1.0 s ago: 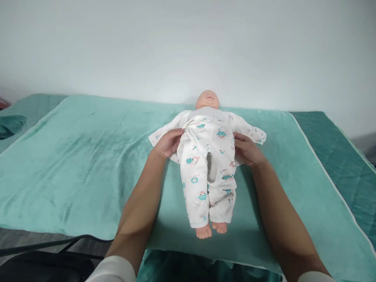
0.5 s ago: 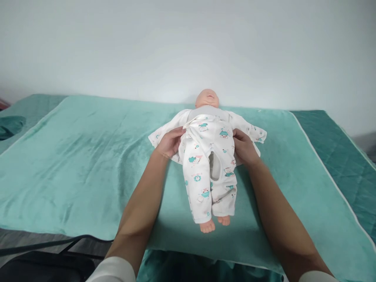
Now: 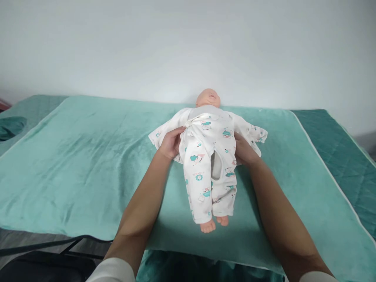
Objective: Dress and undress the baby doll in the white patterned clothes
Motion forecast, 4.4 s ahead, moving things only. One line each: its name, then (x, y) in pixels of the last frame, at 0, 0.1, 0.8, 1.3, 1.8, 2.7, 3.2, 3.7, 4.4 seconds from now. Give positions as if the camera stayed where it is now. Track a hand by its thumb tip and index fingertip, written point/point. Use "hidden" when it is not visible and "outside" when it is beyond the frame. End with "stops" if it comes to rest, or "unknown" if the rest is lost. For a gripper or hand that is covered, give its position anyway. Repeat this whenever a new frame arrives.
left hand: (186, 130)/(191, 127) (186, 130)/(190, 128) (187, 127)/(191, 127) (190, 128)/(190, 131) (189, 122)/(191, 122) (196, 118)/(191, 119) (198, 115)/(196, 116) (192, 112)/(190, 114) (190, 124)/(196, 114)
right hand: (221, 139)/(221, 135) (220, 140)/(220, 134) (222, 141)/(222, 134) (223, 139)/(223, 138) (230, 131)/(231, 130) (220, 126)/(225, 130) (220, 119)/(222, 122) (218, 112)/(221, 115) (223, 122)/(216, 118)

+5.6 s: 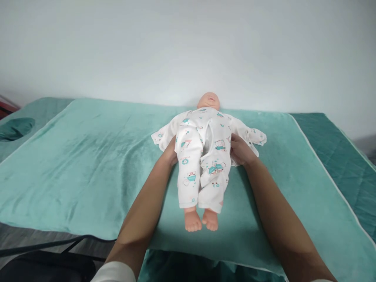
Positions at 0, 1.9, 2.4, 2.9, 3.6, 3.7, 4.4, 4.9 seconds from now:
white patterned baby pants: (204, 155) (209, 160) (210, 163) (207, 162) (207, 160) (207, 159) (206, 161) (208, 166)
right hand: (221, 141)/(218, 135) (222, 133)/(219, 132) unknown

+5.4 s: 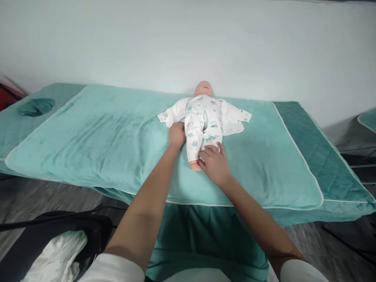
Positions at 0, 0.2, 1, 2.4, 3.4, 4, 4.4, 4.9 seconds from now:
right hand: (200, 158)/(199, 159) (200, 160)/(199, 163) (218, 163)/(214, 159) (203, 163)/(200, 163) (211, 128)/(210, 122) (204, 124)/(205, 124) (204, 122)/(209, 120) (207, 130)/(205, 122)

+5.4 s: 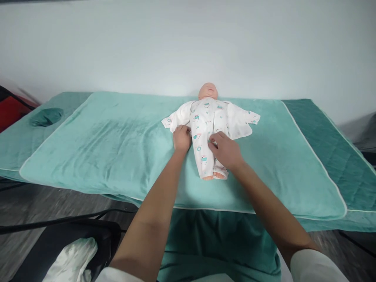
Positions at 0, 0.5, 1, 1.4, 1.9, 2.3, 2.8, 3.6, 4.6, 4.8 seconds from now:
white patterned baby shirt: (210, 114) (210, 114) (210, 114) (210, 114) (210, 114) (210, 114) (213, 117) (213, 121) (209, 122) (208, 122)
left hand: (186, 132)/(191, 132) (186, 132)/(191, 132) (186, 133)/(191, 132) (189, 132)/(192, 132) (197, 137)/(201, 134) (199, 138)/(200, 133) (196, 139)/(196, 143) (186, 141)/(191, 142) (178, 137)/(175, 133) (178, 133)/(175, 132)
right hand: (212, 143)/(210, 143) (213, 171)/(208, 168) (213, 174)/(207, 173) (212, 164)/(210, 162) (224, 142)/(221, 140) (224, 141)/(222, 142) (226, 140)/(226, 144) (241, 137)/(237, 136) (230, 116)/(228, 115) (225, 102)/(223, 102)

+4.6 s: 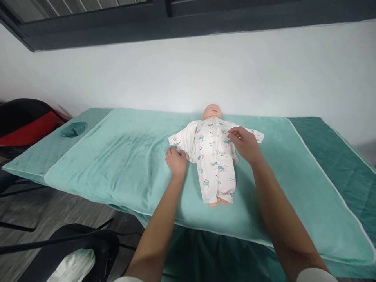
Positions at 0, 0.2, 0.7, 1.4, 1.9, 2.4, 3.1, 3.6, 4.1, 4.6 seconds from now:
left hand: (181, 152)/(179, 148) (182, 148)/(179, 147) (205, 137)/(203, 139) (212, 119)/(212, 120) (212, 114)/(212, 116) (212, 114)/(212, 115) (212, 114)/(212, 115) (213, 115)/(215, 116) (215, 117)/(216, 115) (213, 119)/(214, 114)
right hand: (231, 136)/(228, 134) (227, 121)/(225, 121) (218, 123)/(216, 121) (217, 123)/(216, 120) (215, 123)/(212, 121) (216, 120)/(214, 120) (217, 120)/(212, 120) (216, 120)/(214, 116) stops

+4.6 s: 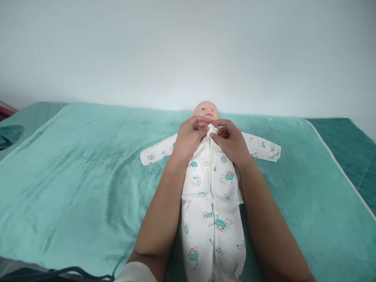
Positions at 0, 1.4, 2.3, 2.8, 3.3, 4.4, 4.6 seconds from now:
left hand: (209, 130)/(211, 122) (206, 128)/(213, 128) (206, 127)/(209, 129) (211, 144)/(210, 147) (212, 144)/(212, 143) (215, 149)/(212, 141) (215, 151)/(210, 139)
right hand: (212, 135)/(213, 126) (222, 133)/(211, 133) (217, 133)/(218, 135) (219, 151)/(226, 158) (216, 149)/(215, 146) (208, 158)/(211, 146) (207, 158)/(210, 141)

